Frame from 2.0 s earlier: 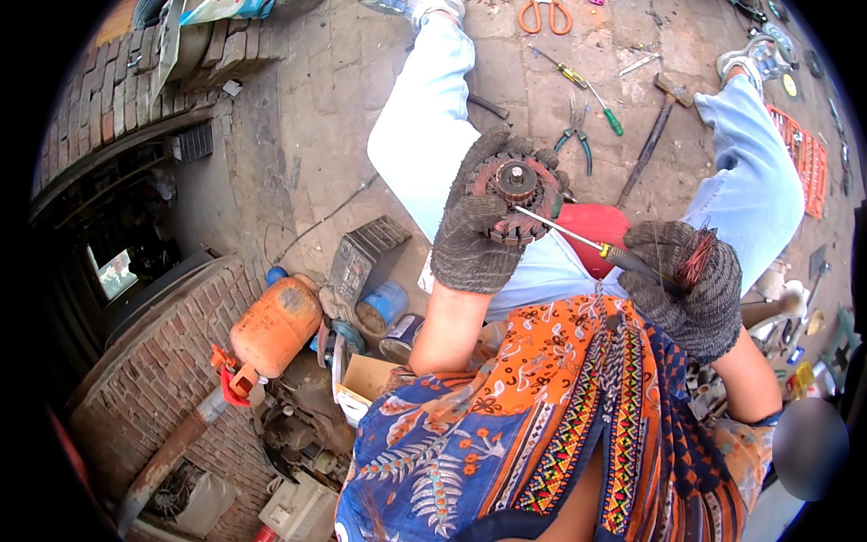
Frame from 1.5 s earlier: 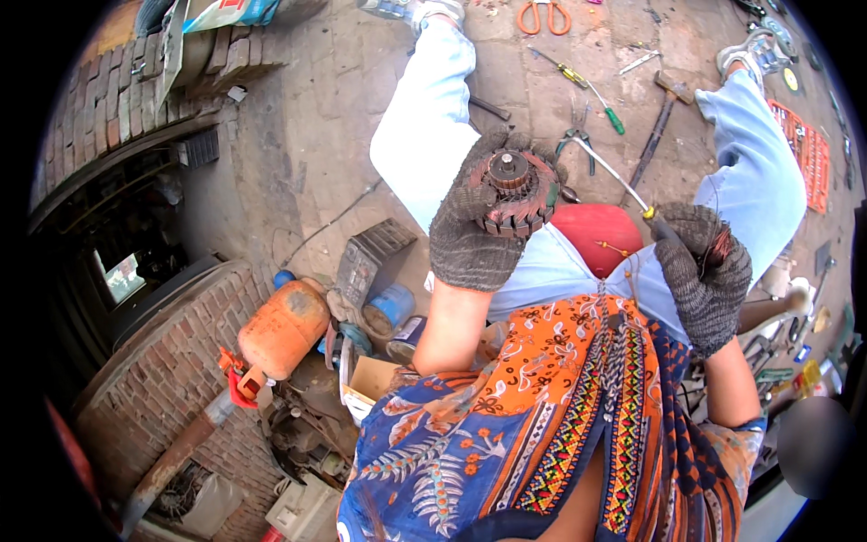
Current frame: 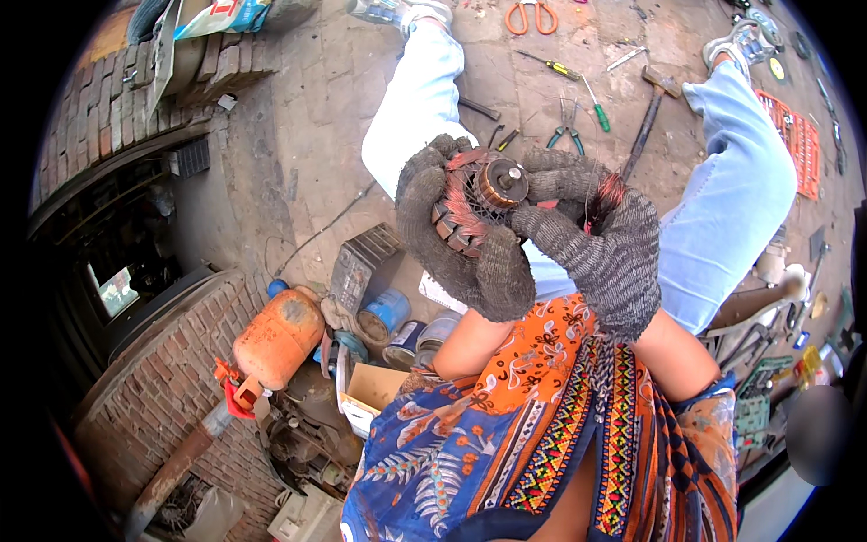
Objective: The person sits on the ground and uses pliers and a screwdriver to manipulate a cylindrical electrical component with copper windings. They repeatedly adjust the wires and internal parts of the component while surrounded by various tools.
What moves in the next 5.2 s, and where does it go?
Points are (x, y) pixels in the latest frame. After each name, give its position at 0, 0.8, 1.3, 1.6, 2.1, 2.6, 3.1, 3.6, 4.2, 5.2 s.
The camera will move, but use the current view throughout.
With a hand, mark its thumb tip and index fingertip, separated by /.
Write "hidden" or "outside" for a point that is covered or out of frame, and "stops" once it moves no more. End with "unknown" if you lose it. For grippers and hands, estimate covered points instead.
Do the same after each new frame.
motor armature with copper windings: (480, 198) (481, 202) (478, 202) (481, 205) (482, 206) (494, 201) (496, 194) (520, 224) (567, 164) (551, 137)
coil of copper wire: (607, 198) (594, 191) (597, 195) (596, 199) (592, 196) (610, 194) (613, 196) (660, 172) (671, 130) hidden
left hand: (505, 224)/(419, 174) (508, 219)/(421, 178) (508, 221)/(408, 173) (516, 225)/(423, 188) (521, 226)/(426, 178) (488, 226)/(448, 152) (470, 218)/(463, 158) (479, 240)/(507, 148) (556, 127)/(567, 116) (522, 17)/(542, 57)
right hand: (526, 220)/(531, 183) (518, 224)/(522, 193) (524, 228)/(525, 188) (524, 236)/(529, 191) (526, 226)/(532, 197) (540, 218)/(549, 187) (527, 227)/(545, 196) (591, 178)/(592, 155) (621, 113)/(607, 104) (578, 125)/(553, 122)

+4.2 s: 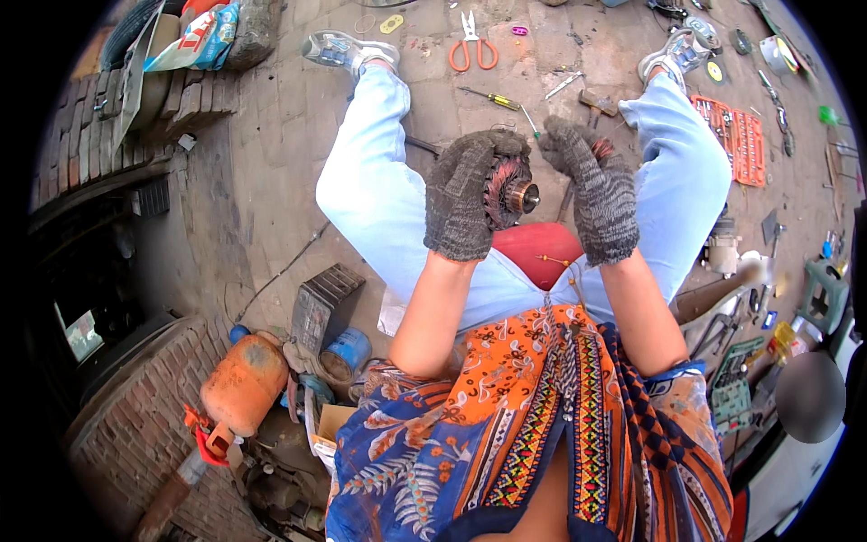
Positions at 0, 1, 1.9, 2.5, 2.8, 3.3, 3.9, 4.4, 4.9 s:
motor armature with copper windings: (508, 192) (491, 169) (469, 75) stops
coil of copper wire: (601, 150) hidden hidden (627, 163) (621, 174) (636, 208) (642, 166) (583, 165) (551, 266)
left hand: (496, 160)/(506, 149) (462, 73)/(477, 106) unknown
right hand: (555, 141)/(542, 134) (519, 156)/(495, 155) (534, 166)/(510, 173) (667, 126)/(623, 109) (671, 144)/(643, 109) (698, 189)/(687, 229) (692, 147)/(666, 114) (562, 187)/(543, 172) (542, 294)/(524, 302)

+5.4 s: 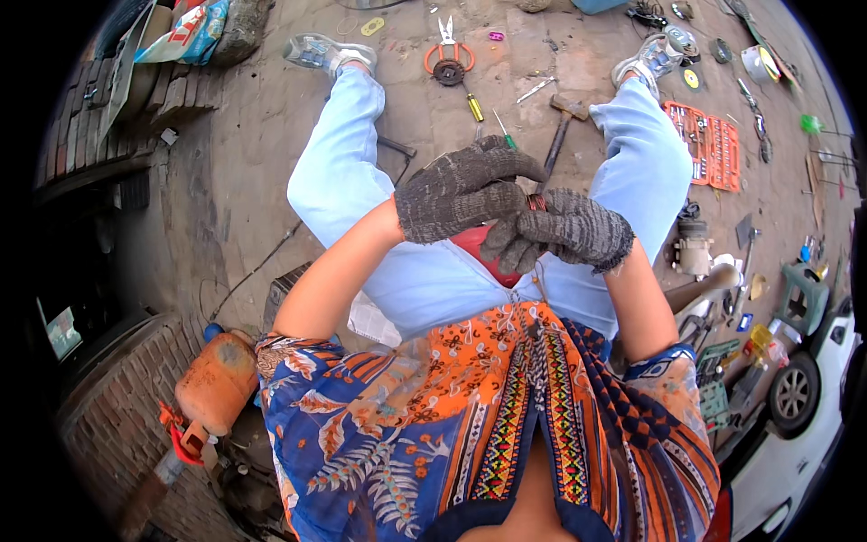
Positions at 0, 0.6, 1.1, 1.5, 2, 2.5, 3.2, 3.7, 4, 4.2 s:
coil of copper wire: (536, 203) hidden hidden hidden (522, 222) (530, 237) (530, 222) (531, 209) (529, 199) (526, 210)
left hand: (518, 206)/(532, 186) (543, 248)/(581, 162) (533, 290)/(586, 197) (522, 272)/(569, 201) (481, 215)/(498, 206) (491, 190)/(502, 177) (510, 212)/(525, 191) (515, 175)/(524, 155) (520, 183)/(522, 167) (522, 191)/(523, 177)
right hand: (524, 228)/(494, 235) (534, 219)/(502, 211) (528, 254)/(505, 231) (521, 246)/(503, 243) (516, 243)/(489, 255) (524, 199)/(485, 215) (530, 182)/(493, 181) (537, 173)/(492, 177) (511, 225)/(491, 211) (507, 234)/(492, 220)

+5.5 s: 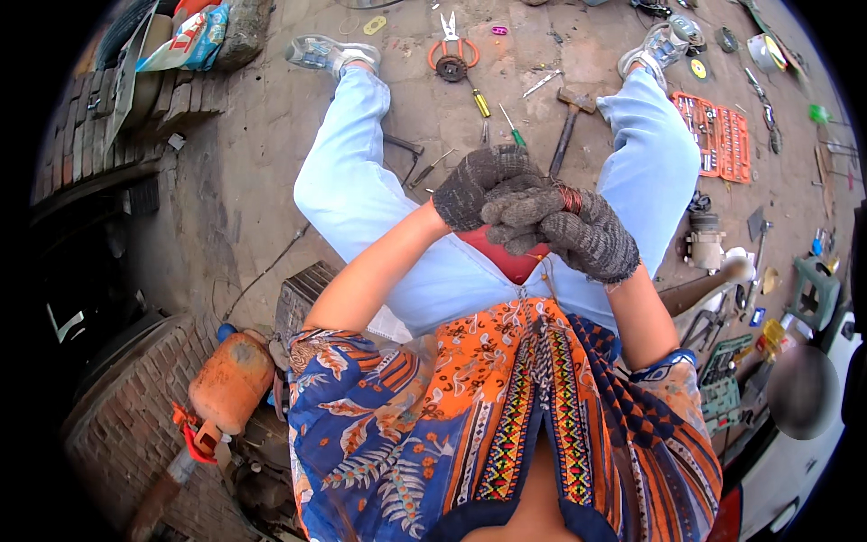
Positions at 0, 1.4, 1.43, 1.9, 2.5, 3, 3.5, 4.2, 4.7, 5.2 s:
coil of copper wire: (570, 201) (588, 168) (602, 158) (632, 112) (548, 153) (565, 176) (599, 142) (562, 191) (601, 126) (682, 105)
left hand: (522, 203)/(535, 186) (516, 181)/(529, 166) (517, 185)/(529, 170) (464, 132)/(466, 124) (472, 134)/(492, 112) (541, 114)/(556, 100) (470, 178)/(484, 168) (500, 103)/(512, 98) (470, 161)/(479, 154) (491, 147)/(501, 146)
right hand: (552, 225)/(509, 216) (559, 194)/(516, 157) (573, 176)/(530, 136) (641, 90)/(633, 52) (524, 188)/(494, 148) (535, 225)/(494, 182) (576, 159)/(556, 124) (528, 227)/(495, 195) (567, 148)/(570, 107) (782, 213)/(670, 17)

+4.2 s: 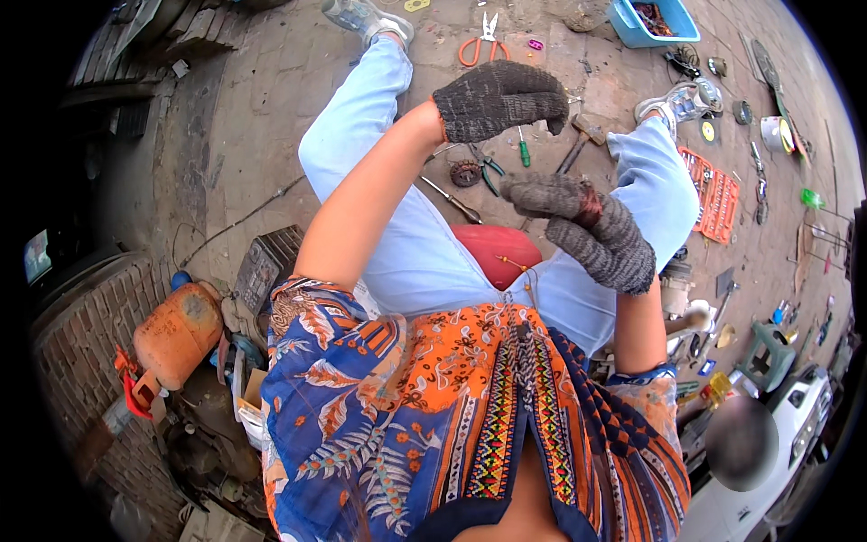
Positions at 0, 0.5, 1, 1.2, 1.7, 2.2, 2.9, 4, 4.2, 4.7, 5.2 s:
motor armature with copper windings: (465, 173) (465, 173) hidden hidden hidden hidden hidden (573, 171) (568, 163) (444, 104) (473, 109)
coil of copper wire: (589, 209) (625, 161) (723, 168) (601, 156) (659, 120) (696, 183) (558, 222) (743, 224) (810, 160) (663, 228) (760, 252)
left hand: (551, 115)/(558, 113) (500, 159)/(507, 155) (526, 151)/(532, 153) (508, 166)/(518, 160) (505, 158)/(511, 154) (522, 173)/(533, 169) (497, 155)/(505, 159) (574, 172)/(572, 146) (571, 153)/(572, 148) (453, 114)/(452, 91) (490, 138)/(470, 93)
right hand: (549, 234)/(526, 197) (589, 172)/(601, 136) (778, 267)/(736, 100) (554, 210)/(569, 134) (626, 161)/(639, 84) (740, 236)/(659, 89) (575, 260)/(508, 231) (786, 264)/(729, 49) (800, 174)/(792, 81) (630, 255)/(651, 248) (822, 295)/(814, 201)

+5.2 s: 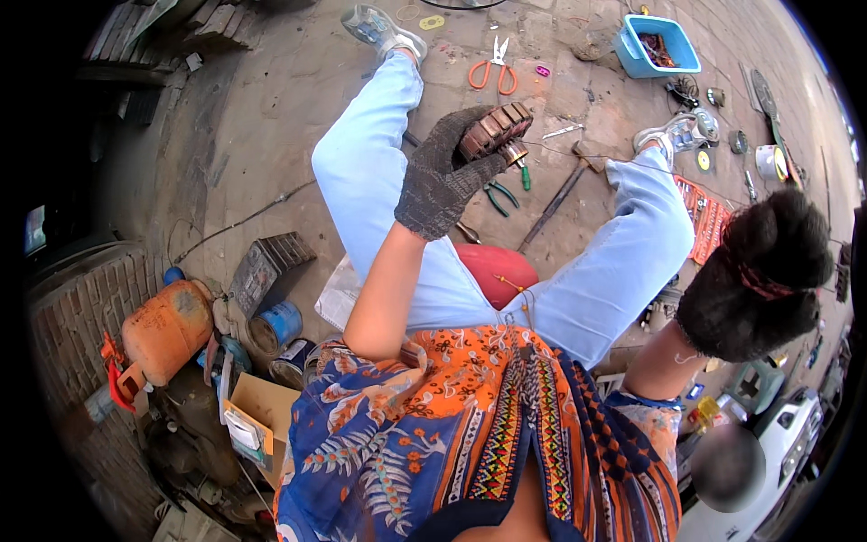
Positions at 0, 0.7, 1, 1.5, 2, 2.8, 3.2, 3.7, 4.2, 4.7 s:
motor armature with copper windings: (497, 133) (488, 156) (504, 165) (530, 183) (532, 193) (529, 229) (527, 222) (549, 226) (554, 235) (557, 236)
coil of copper wire: (759, 278) (623, 177) (593, 219) (571, 249) (613, 250) (681, 251) (677, 247) (641, 268) hidden hidden
left hand: (506, 162)/(489, 117) (495, 183)/(481, 138) (513, 195)/(500, 149) (535, 212)/(522, 168) (527, 230)/(516, 177) (527, 278)/(516, 199) (527, 264)/(517, 189) (539, 277)/(531, 191) (537, 286)/(531, 199) (541, 285)/(536, 201)
right hand: (815, 314)/(809, 230) (577, 197)/(573, 176) (547, 246)/(533, 230) (520, 277)/(516, 256) (647, 201)/(625, 211) (657, 240)/(632, 235) (650, 238)/(627, 227) (543, 289)/(588, 234) unknown

